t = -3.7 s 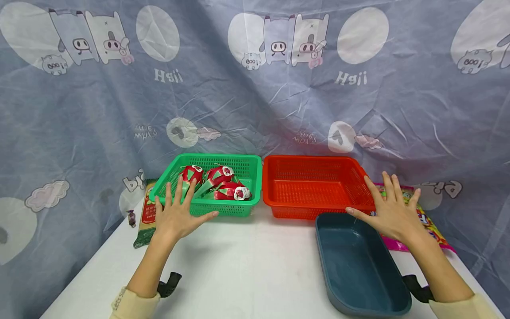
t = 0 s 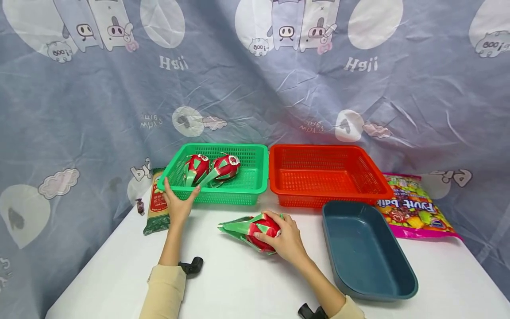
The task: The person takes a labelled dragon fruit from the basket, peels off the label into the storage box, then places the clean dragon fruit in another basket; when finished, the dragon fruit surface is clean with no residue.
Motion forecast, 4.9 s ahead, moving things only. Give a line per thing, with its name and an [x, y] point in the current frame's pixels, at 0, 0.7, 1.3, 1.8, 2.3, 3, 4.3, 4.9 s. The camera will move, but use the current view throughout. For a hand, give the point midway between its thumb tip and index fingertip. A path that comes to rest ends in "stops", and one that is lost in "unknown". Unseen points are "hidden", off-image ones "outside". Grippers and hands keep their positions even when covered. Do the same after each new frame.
red and green dragon fruit: [262, 233] [273, 236] [258, 230] [259, 230] [260, 230] [260, 224] stops
white dragon fruit label sticker: hidden [289, 246] [271, 233] [271, 232] [271, 232] [270, 226] [271, 222] [274, 227]
left hand: [187, 182] [188, 183] [188, 183] [232, 199] [263, 229] stops
right hand: [265, 223] [284, 238] [278, 233] [279, 235] [279, 233] [289, 224] [287, 220] [290, 217]

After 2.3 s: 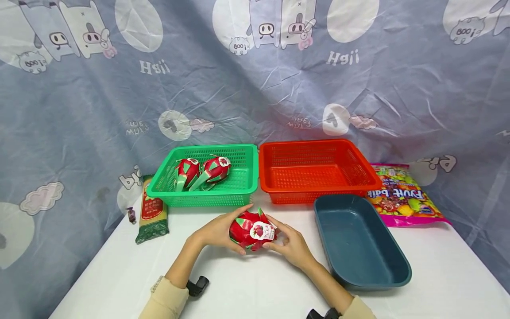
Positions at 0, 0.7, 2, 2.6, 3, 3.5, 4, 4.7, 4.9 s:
red and green dragon fruit: [249, 230] [249, 224] [248, 220] [249, 222] [247, 220] [248, 222] [246, 218] [243, 214] [242, 215]
white dragon fruit label sticker: [262, 231] [260, 225] [261, 221] [264, 226] [260, 219] [262, 221] [300, 222] [347, 223] [343, 229]
left hand: [254, 229] [252, 227] [252, 224] [254, 227] [251, 223] [253, 226] [249, 221] [244, 217] [245, 218]
right hand: [271, 232] [279, 222] [276, 218] stops

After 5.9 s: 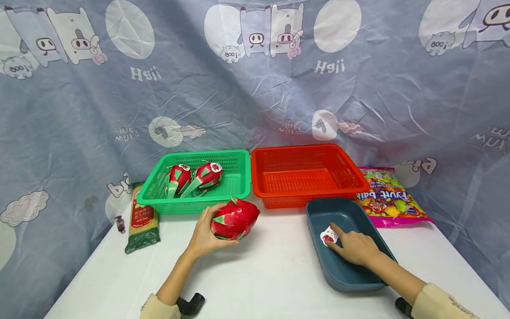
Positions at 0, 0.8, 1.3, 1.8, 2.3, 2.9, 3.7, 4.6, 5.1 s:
red and green dragon fruit: [235, 219] [234, 219] [232, 216] [235, 204] [280, 138] [299, 174] [296, 179] [328, 176] [324, 176]
left hand: [237, 223] [236, 222] [236, 219] [239, 205] [281, 142] [302, 173] [297, 177] [326, 176] [322, 170]
right hand: [335, 236] [336, 230] [365, 163] [362, 180] stops

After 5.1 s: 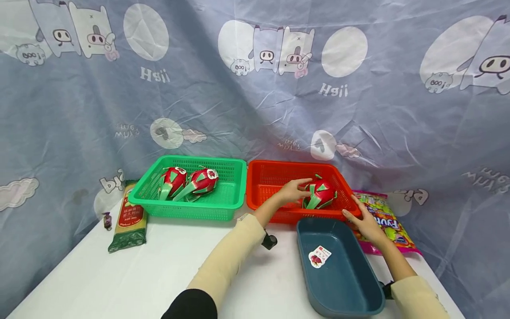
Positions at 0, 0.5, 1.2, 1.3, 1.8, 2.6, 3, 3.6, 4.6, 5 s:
red and green dragon fruit: [204, 181] [204, 181] [204, 181] [204, 181] [201, 183] [206, 156] [219, 179] [244, 259] [234, 255] [234, 254]
white dragon fruit label sticker: [212, 174] [212, 174] [212, 174] [212, 174] [210, 174] [214, 148] [228, 168] [255, 246] [245, 243] [245, 243]
left hand: [317, 187] [168, 166] [147, 192] [147, 193] [147, 193] [147, 192] [148, 192] [149, 192] [149, 192] [176, 187]
right hand: [356, 203] [335, 191] [218, 155] [218, 157] [212, 170] [211, 148] [223, 170] [250, 243] [257, 255] [259, 254]

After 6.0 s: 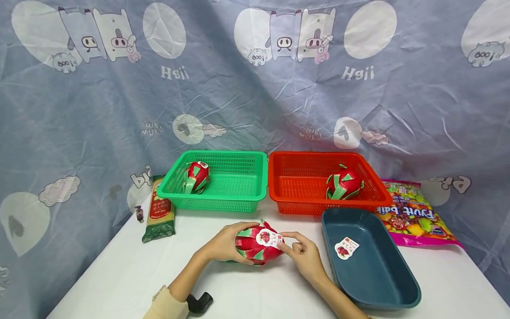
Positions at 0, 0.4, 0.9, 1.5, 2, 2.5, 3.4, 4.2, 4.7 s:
red and green dragon fruit: [258, 244] [263, 241] [260, 237] [257, 231] [247, 230] stops
white dragon fruit label sticker: [269, 238] [275, 239] [271, 237] [270, 244] [359, 257] [354, 259] stops
left hand: [263, 244] [267, 241] [264, 238] [258, 232] [251, 231] stops
right hand: [285, 241] [292, 235] [289, 237] [297, 237] [364, 245] [357, 257] [356, 259] stops

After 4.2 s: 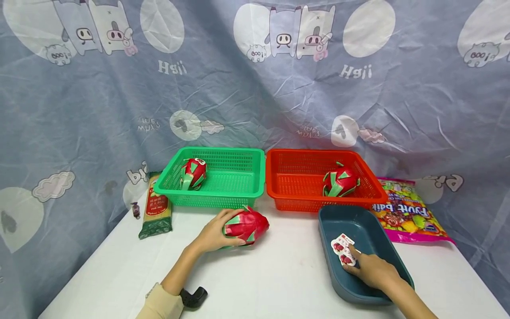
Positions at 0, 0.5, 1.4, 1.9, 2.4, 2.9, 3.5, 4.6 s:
red and green dragon fruit: [246, 226] [247, 226] [246, 227] [247, 230] [279, 164] [314, 156] [308, 178] [313, 177]
left hand: [249, 225] [249, 225] [250, 227] [250, 231] [281, 168] [317, 153] [314, 175] [313, 176]
right hand: [352, 259] [350, 257] [394, 181] [384, 187] stops

